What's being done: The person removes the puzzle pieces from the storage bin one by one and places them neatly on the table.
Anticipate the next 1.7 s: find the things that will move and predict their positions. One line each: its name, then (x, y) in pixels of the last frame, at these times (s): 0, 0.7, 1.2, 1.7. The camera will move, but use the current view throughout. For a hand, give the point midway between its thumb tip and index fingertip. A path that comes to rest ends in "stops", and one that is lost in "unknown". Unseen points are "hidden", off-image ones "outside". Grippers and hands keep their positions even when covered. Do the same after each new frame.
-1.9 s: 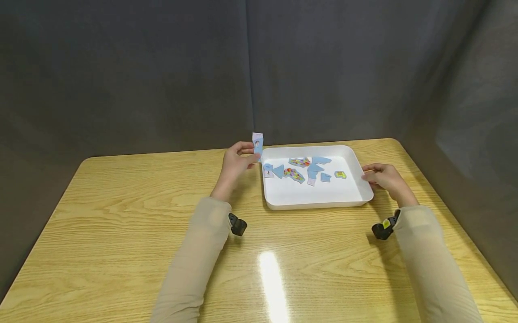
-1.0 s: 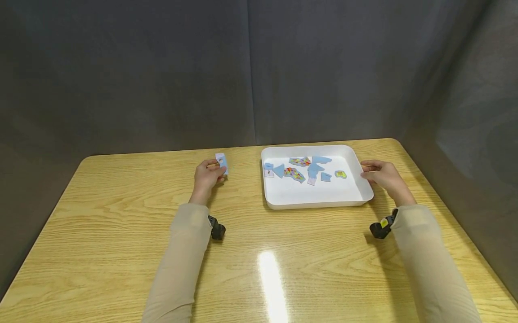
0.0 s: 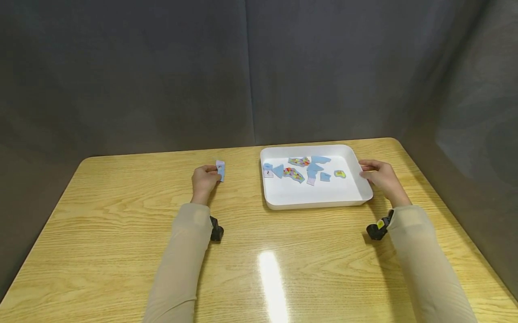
left hand: (222, 171) (222, 171) (239, 157) (269, 161)

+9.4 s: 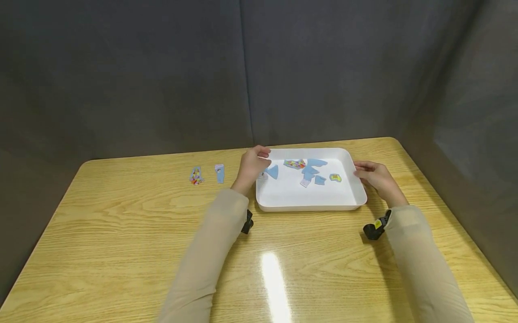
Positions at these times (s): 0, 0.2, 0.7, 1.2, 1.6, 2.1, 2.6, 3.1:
blue triangular puzzle piece: (274, 172) (274, 172) (274, 170) (275, 168) (279, 174) (283, 178) (287, 182) (283, 174)
left hand: (270, 157) (275, 161) (279, 165) (276, 167) (279, 172) (284, 177) (287, 178) (282, 170)

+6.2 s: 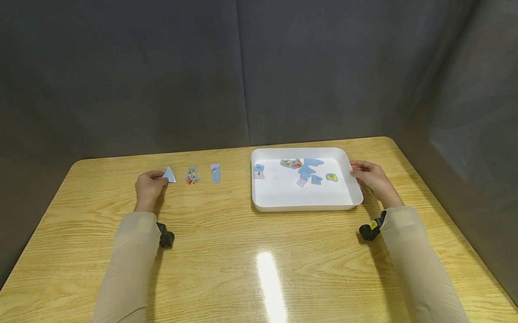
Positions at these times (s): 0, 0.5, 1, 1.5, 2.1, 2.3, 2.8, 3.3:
left hand: (172, 176) (172, 176) (177, 171) (204, 159) (249, 154) (258, 155) (267, 161) (268, 162)

